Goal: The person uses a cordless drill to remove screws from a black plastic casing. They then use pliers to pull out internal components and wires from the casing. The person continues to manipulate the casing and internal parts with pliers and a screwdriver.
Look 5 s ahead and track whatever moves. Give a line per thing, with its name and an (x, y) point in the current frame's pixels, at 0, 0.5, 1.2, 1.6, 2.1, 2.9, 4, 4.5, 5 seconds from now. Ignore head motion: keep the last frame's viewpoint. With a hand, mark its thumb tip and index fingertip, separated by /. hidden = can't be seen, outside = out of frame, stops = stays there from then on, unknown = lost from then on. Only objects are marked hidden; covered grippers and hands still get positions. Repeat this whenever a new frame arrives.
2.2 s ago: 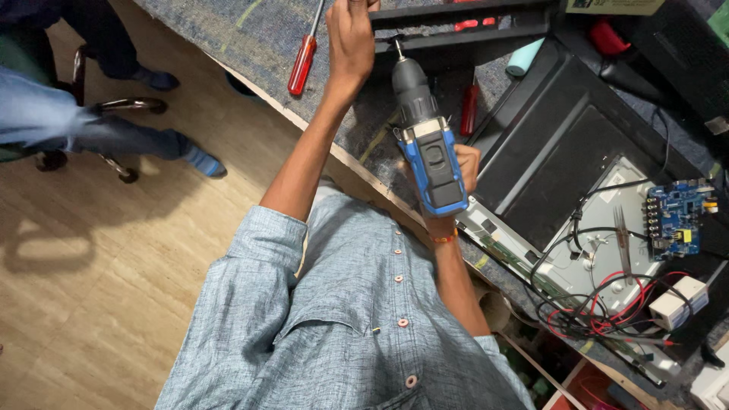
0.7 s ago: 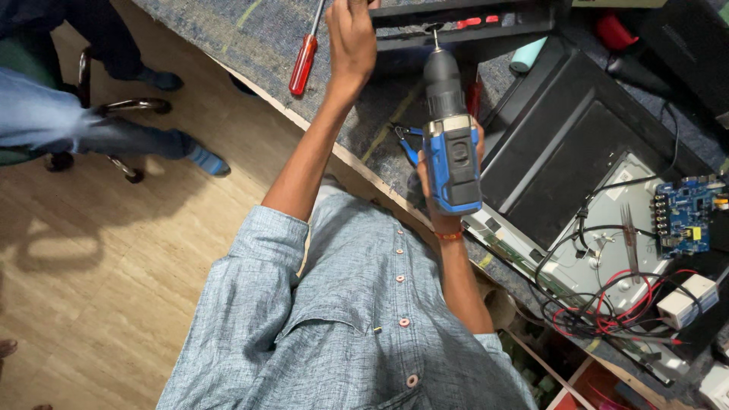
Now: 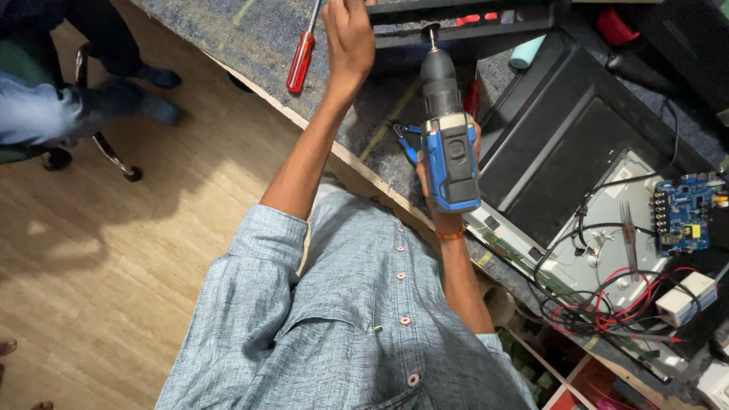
blue and black cordless drill: (449, 138) (451, 137) (446, 136) (451, 136) (451, 135) (491, 160) (486, 164) (428, 160) (429, 153)
black plastic casing: (458, 27) (459, 25) (456, 27) (457, 25) (457, 25) (462, 35) (460, 46) (459, 40) (459, 32)
left hand: outside/(362, 3) outside outside/(361, 7) outside/(364, 9) outside/(367, 7) outside/(366, 30) (373, 5)/(374, 40) (367, 1)/(371, 39) outside/(368, 34)
right hand: (414, 161)/(465, 124) (418, 156)/(466, 124) (425, 147)/(465, 119) (421, 151)/(464, 120) (420, 152)/(464, 118) (479, 189)/(452, 172) (459, 187)/(454, 157) (412, 164)/(453, 137) (407, 163)/(450, 135)

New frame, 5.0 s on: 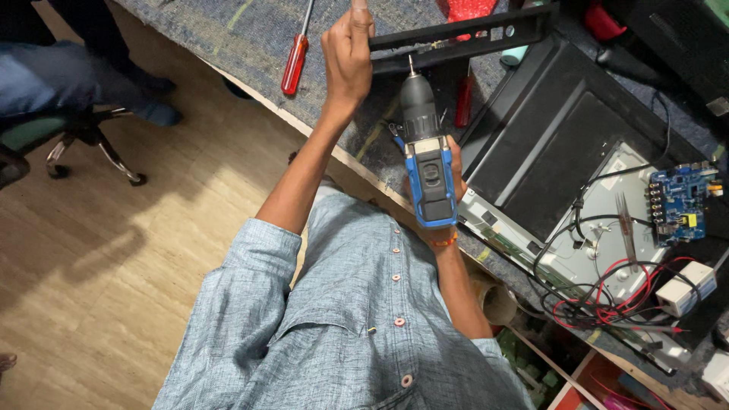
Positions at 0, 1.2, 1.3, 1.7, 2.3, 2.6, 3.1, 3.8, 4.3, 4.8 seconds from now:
blue and black cordless drill: (427, 159) (434, 150) (437, 149) (440, 150) (441, 149) (434, 153) (438, 148) (440, 146) (435, 147) (425, 152)
left hand: (357, 10)/(364, 44) (357, 5)/(364, 36) (360, 2)/(364, 33) (360, 3)/(364, 32) (360, 4)/(363, 34) (359, 1)/(362, 31) (362, 3)/(369, 26) (357, 5)/(366, 38) outside/(364, 31) outside/(366, 31)
right hand: (406, 169)/(448, 142) (446, 165)/(450, 135) (419, 162)/(455, 138) (413, 165)/(451, 135) (416, 165)/(464, 135) (415, 165)/(451, 138) (413, 163)/(456, 133) (417, 166)/(458, 135) (410, 166)/(457, 135) (429, 154)/(440, 126)

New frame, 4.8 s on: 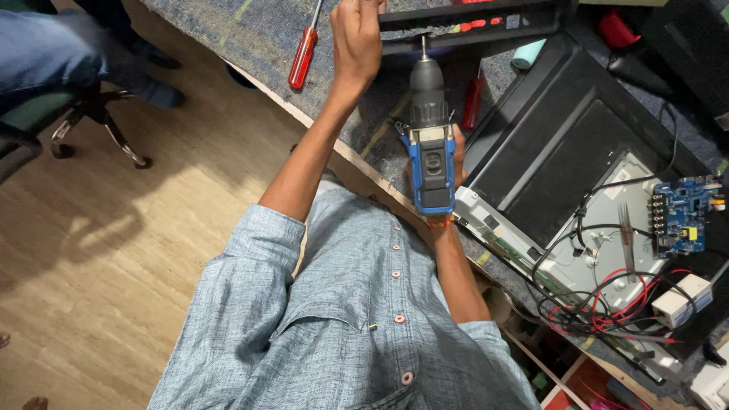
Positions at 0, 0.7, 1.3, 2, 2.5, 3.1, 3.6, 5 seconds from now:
blue and black cordless drill: (432, 148) (418, 152) (538, 164) (548, 170) (558, 128) stops
black plastic casing: (467, 28) (465, 34) (464, 38) (465, 43) (465, 40) (464, 43) (452, 42) (446, 40)
blue-handled cutting pliers: (403, 136) (403, 136) (403, 136) (403, 136) (413, 126) (461, 111) (476, 76) (462, 71)
right hand: (433, 149)/(445, 122) (416, 157)/(439, 137) (504, 178)/(561, 161) (535, 194)/(575, 149) (400, 148)/(418, 108) (451, 125)/(464, 95) (462, 100)/(466, 72) (458, 91)/(468, 85)

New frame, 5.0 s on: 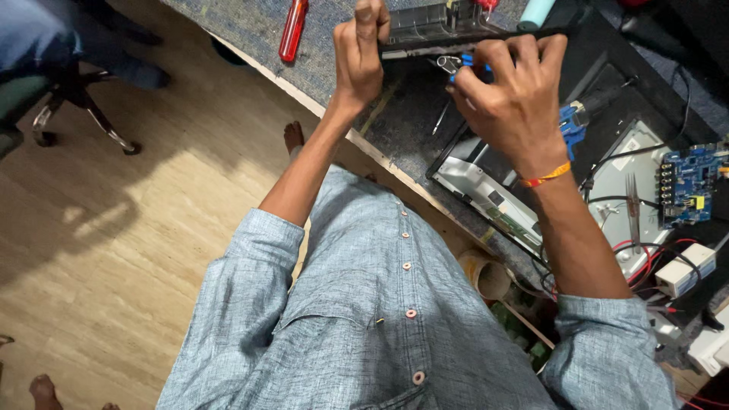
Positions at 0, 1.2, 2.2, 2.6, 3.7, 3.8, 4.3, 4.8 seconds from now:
black plastic casing: (450, 32) (464, 33) (446, 74) (437, 69) (463, 76) (468, 75) (488, 73) (481, 68)
blue-handled cutting pliers: (467, 68) (480, 86) (526, 142) (525, 136) (459, 131) (459, 134) (454, 146) (454, 131)
left hand: (358, 19)/(375, 41) (372, 17)/(384, 40) (383, 125)/(351, 85) (378, 122)/(369, 109) (387, 70)/(385, 33) (390, 70)/(388, 32) (403, 79)/(405, 43) (404, 60)/(405, 40)
right hand: (462, 89)/(473, 84) (466, 102)/(487, 70) (502, 134)/(524, 117) (504, 145)/(532, 119) (466, 152)/(449, 125) (463, 151)/(448, 124) (458, 170)/(449, 136) (462, 154)/(441, 118)

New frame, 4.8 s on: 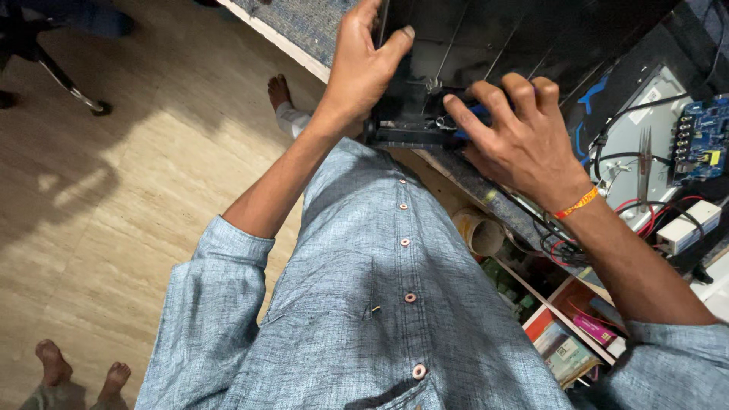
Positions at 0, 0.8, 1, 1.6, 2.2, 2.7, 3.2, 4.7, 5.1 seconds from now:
black plastic casing: (501, 43) (509, 38) (510, 39) (510, 38) (502, 42) (509, 41) (505, 39) (508, 39) (550, 57)
blue-handled cutting pliers: (467, 122) (469, 125) (472, 124) (470, 120) (465, 114) (470, 120) (472, 107) (467, 116) (465, 122)
left hand: (412, 31)/(413, 5) (411, 27)/(404, 17) (410, 20)/(404, 13) (411, 21)/(405, 15) (412, 18)/(409, 14) (415, 24)/(410, 19) (410, 18)/(403, 21) (411, 11)/(408, 12) (449, 50)/(462, 19)
right hand: (471, 140)/(451, 102) (483, 142)/(464, 96) (484, 141)/(468, 93) (476, 148)/(463, 92) (452, 132)/(462, 88) (446, 138)/(475, 99) (451, 121)/(477, 81) (450, 127)/(455, 87) (459, 130)/(425, 105)

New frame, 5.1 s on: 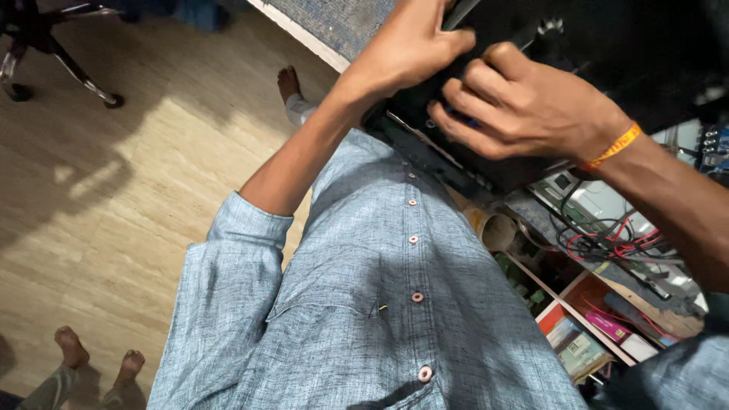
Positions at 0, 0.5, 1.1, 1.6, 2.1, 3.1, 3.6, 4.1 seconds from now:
black plastic casing: (569, 51) (537, 40) (539, 42) (583, 56) (552, 44) (548, 45) (535, 38) (507, 23)
blue-handled cutting pliers: (479, 117) (475, 125) (476, 117) (484, 75) (492, 114) (488, 114) (527, 128) (594, 100)
left hand: (464, 42)/(479, 9) (439, 19)/(435, 7) (444, 12)/(435, 5) (465, 28)/(457, 28) (460, 13)/outside (459, 5)/(450, 3) (441, 28)/(431, 6) outside
right hand: (472, 125)/(438, 99) (481, 122)/(461, 100) (477, 118)/(452, 91) (477, 124)/(442, 94) (480, 124)/(459, 96) (476, 116)/(460, 95) (515, 137)/(536, 100) (547, 93)/(607, 47)

